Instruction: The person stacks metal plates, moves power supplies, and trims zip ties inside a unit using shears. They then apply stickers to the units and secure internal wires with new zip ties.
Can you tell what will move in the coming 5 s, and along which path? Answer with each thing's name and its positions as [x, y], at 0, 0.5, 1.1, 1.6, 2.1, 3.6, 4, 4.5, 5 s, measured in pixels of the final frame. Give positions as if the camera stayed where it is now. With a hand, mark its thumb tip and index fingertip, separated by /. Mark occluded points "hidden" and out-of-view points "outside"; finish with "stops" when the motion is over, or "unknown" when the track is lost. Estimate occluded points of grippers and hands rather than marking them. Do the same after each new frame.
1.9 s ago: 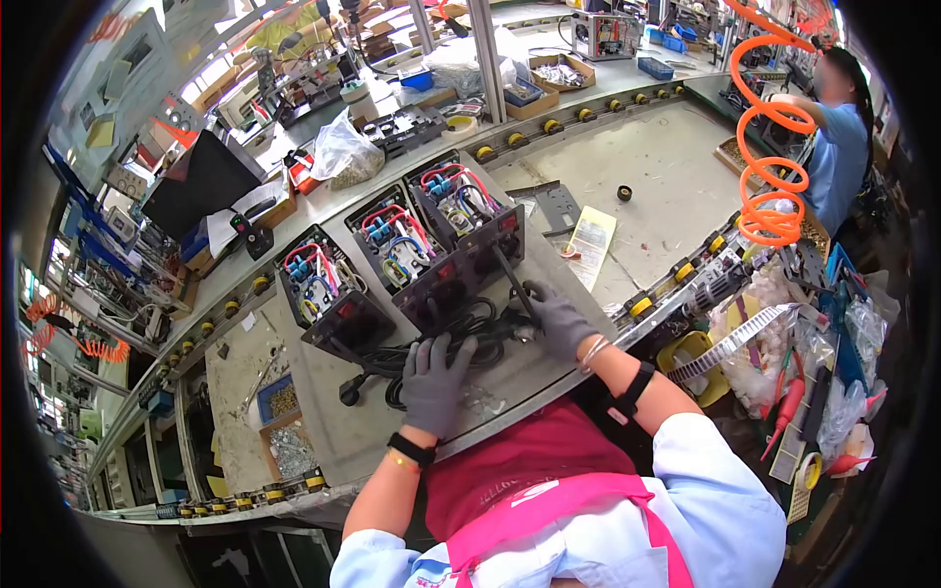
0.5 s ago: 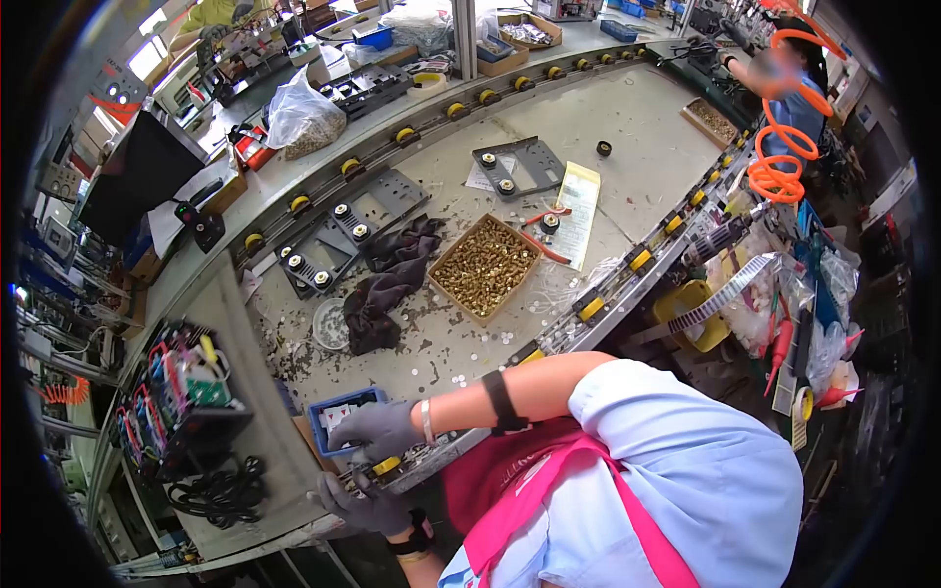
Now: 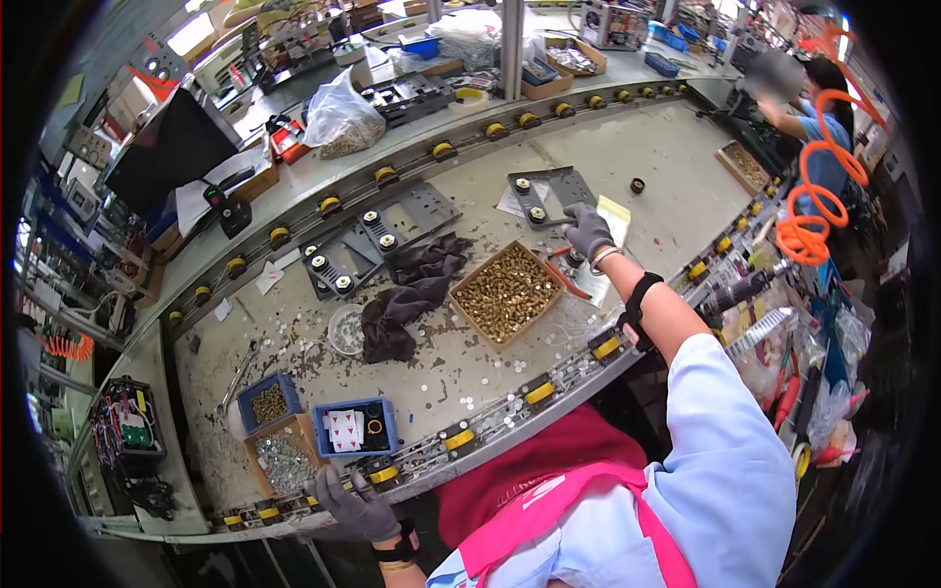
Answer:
dark metal plate with two terminals: [553, 197] [553, 197] [553, 197] [553, 197] [553, 197] [417, 215] [423, 199] [393, 236] [396, 260]
dark metal plate with two terminals: [407, 218] [407, 218] [407, 218] [407, 218] [407, 218] [407, 218] [407, 218] [381, 253] [370, 223]
dark metal plate with two terminals: [343, 260] [343, 260] [343, 260] [343, 260] [343, 260] [340, 263] [359, 259] [352, 258] [347, 212]
left hand: [355, 474]/[329, 469] [357, 465]/[334, 456] [359, 474]/[331, 465] [330, 451]/[311, 436] [353, 444]/[329, 425] [336, 275]/[313, 285] [343, 265]/[342, 271] [339, 235]/[354, 242] [363, 268]/[320, 248]
right hand: [563, 227]/[567, 212] [555, 221]/[543, 202] [580, 235]/[583, 206] [584, 265]/[582, 238] [598, 239]/[624, 215] [409, 242]/[384, 224] [409, 227]/[385, 203] [402, 273]/[356, 238] [405, 236]/[420, 179]

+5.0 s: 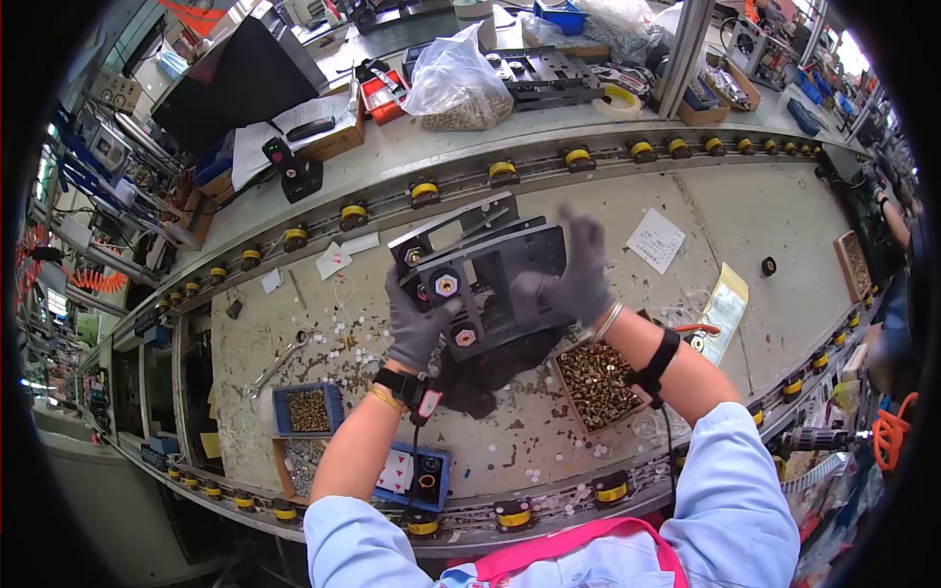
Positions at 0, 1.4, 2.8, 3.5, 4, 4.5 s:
dark metal plate with two terminals: [497, 290] [507, 381] [561, 138] [548, 46] [563, 61] [555, 62]
dark metal plate with two terminals: [478, 243] hidden hidden [552, 58] [562, 74] [562, 23]
dark metal plate with two terminals: [453, 231] hidden hidden [553, 71] [561, 84] [560, 33]
left hand: [457, 303]/[405, 260] [409, 411]/[443, 398] outside/[525, 71] [515, 26]/[520, 44] [532, 33]/[528, 28] [393, 335]/[426, 342]
right hand: [523, 279]/[560, 210] [564, 368]/[541, 336] [639, 133]/[617, 127] [584, 41]/[581, 42] [592, 60]/[593, 54] [673, 51]/[664, 49]

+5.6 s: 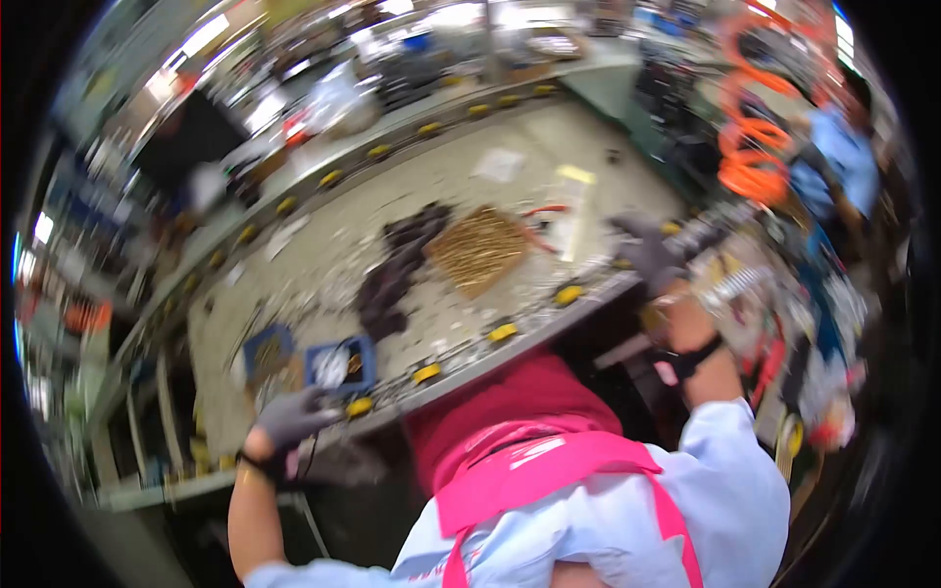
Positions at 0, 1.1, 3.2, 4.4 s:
green pallet board: [662, 125] [523, 180] [414, 260] [414, 260]
open black power supply: hidden [571, 203] [315, 347] [315, 347]
open black power supply: hidden [658, 144] [501, 245] [501, 245]
open black power supply: hidden [536, 103] [340, 190] [340, 190]
left hand: [337, 418]/[323, 392] [369, 550]/[371, 543] [392, 514]/[396, 470] [635, 386]/[626, 341]
right hand: [619, 247]/[611, 224] [539, 243]/[560, 204] [764, 326]/[767, 317] [666, 355]/[652, 358]

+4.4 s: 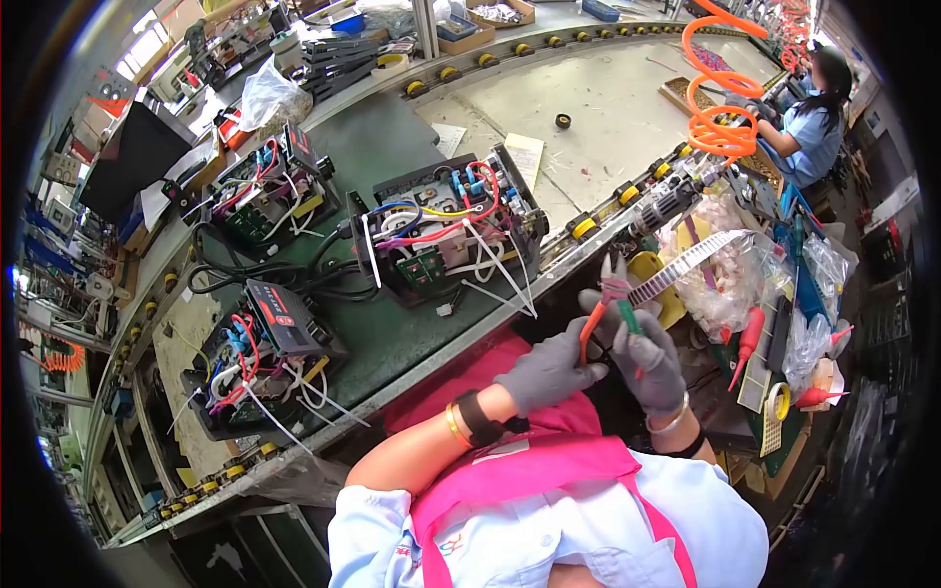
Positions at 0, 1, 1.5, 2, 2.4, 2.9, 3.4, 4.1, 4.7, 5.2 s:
red and green handled shears: [612, 306] [563, 259] [547, 257] [525, 232] [520, 238] [529, 294] [504, 298] [499, 297] [397, 208] [382, 197]
bunch of white zip tie offcuts: hidden hidden hidden hidden [464, 290] [511, 323] [487, 327] [443, 316] [379, 275] [347, 317]
left hand: [602, 373]/[588, 323] [531, 262]/[545, 276] [524, 285]/[534, 282] [492, 285]/[506, 243] [462, 278]/[467, 255] [489, 321]/[495, 297] [468, 331]/[478, 307] [433, 320]/[435, 300] [379, 268]/[372, 239] [349, 305]/[357, 297]
right hand: [632, 341]/[616, 345] [572, 272]/[569, 231] [559, 276]/[555, 235] [552, 235]/[529, 204] [546, 251]/[527, 215] [552, 303]/[538, 275] [527, 317]/[516, 276] [528, 315]/[509, 278] [430, 201]/[394, 180] [418, 221]/[378, 177]

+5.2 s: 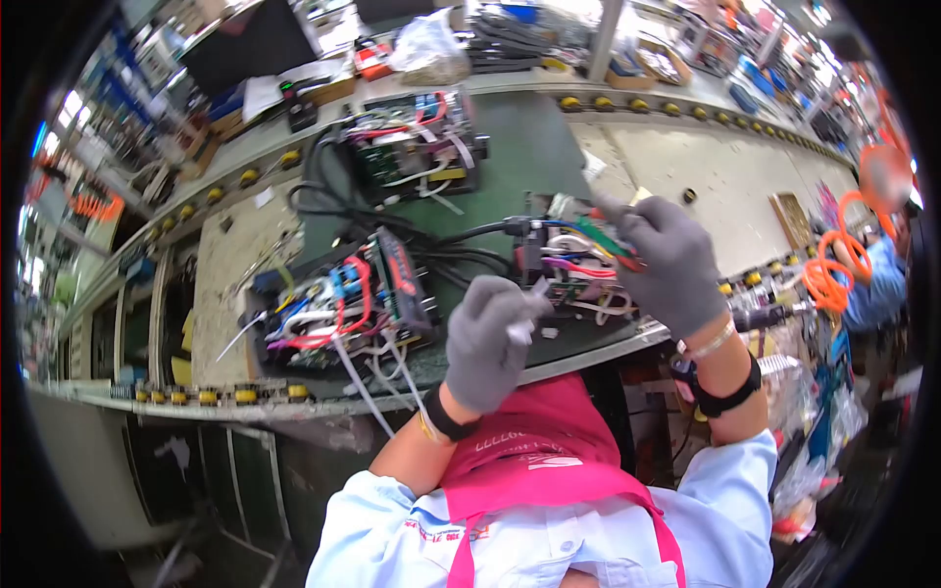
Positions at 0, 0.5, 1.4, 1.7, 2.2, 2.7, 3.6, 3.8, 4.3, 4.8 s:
red and green handled shears: [588, 223] [370, 331] [286, 297] [280, 298] [306, 282] [389, 333] [422, 371] [410, 372] stops
bunch of white zip tie offcuts: [522, 326] [343, 476] [220, 358] [230, 327] [260, 397] [427, 400] [387, 436] [415, 412] [404, 418] [341, 398]
left hand: [532, 317]/[538, 311] [372, 431]/[351, 414] [235, 352]/[229, 336] [240, 326]/[241, 312] [282, 396]/[284, 373] [408, 385]/[408, 363] [385, 419]/[378, 394] [393, 400]/[389, 371] [384, 400]/[382, 382] [348, 403]/[346, 387]
right hand: [609, 261]/[597, 204] [407, 316]/[373, 309] [325, 286]/[277, 273] [317, 293]/[270, 277] [349, 280]/[299, 258] [412, 324]/[380, 329] [461, 382]/[422, 354] [444, 390]/[407, 355] [432, 388]/[397, 353] [441, 390]/[408, 356]

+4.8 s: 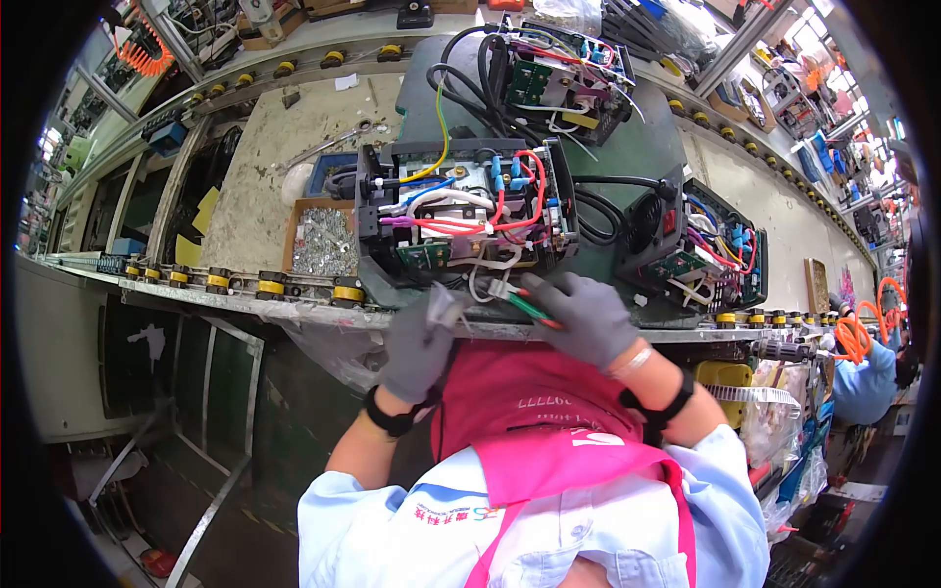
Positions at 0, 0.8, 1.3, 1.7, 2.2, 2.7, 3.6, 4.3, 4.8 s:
red and green handled shears: [518, 298] [650, 42] [627, 56] [621, 64] [573, 23] [555, 23] [651, 57] [638, 73] [634, 77]
bunch of white zip tie offcuts: [444, 309] [620, 83] [611, 114] [590, 13] outside outside [637, 135] [620, 149] [616, 147]
left hand: [451, 317]/[455, 297] [585, 65]/[617, 55] [587, 85]/[603, 88] [589, 24]/[589, 31] outside [519, 2]/[511, 5] [607, 109]/[632, 106] [588, 120]/[605, 118] [588, 121]/[601, 118]
right hand: [549, 326]/[532, 279] [681, 53]/[656, 31] [654, 64]/[625, 39] [646, 82]/[619, 50] [605, 38]/[580, 10] [582, 39]/[564, 19] [672, 62]/[655, 53] [659, 81]/[642, 65] [653, 83]/[654, 74]

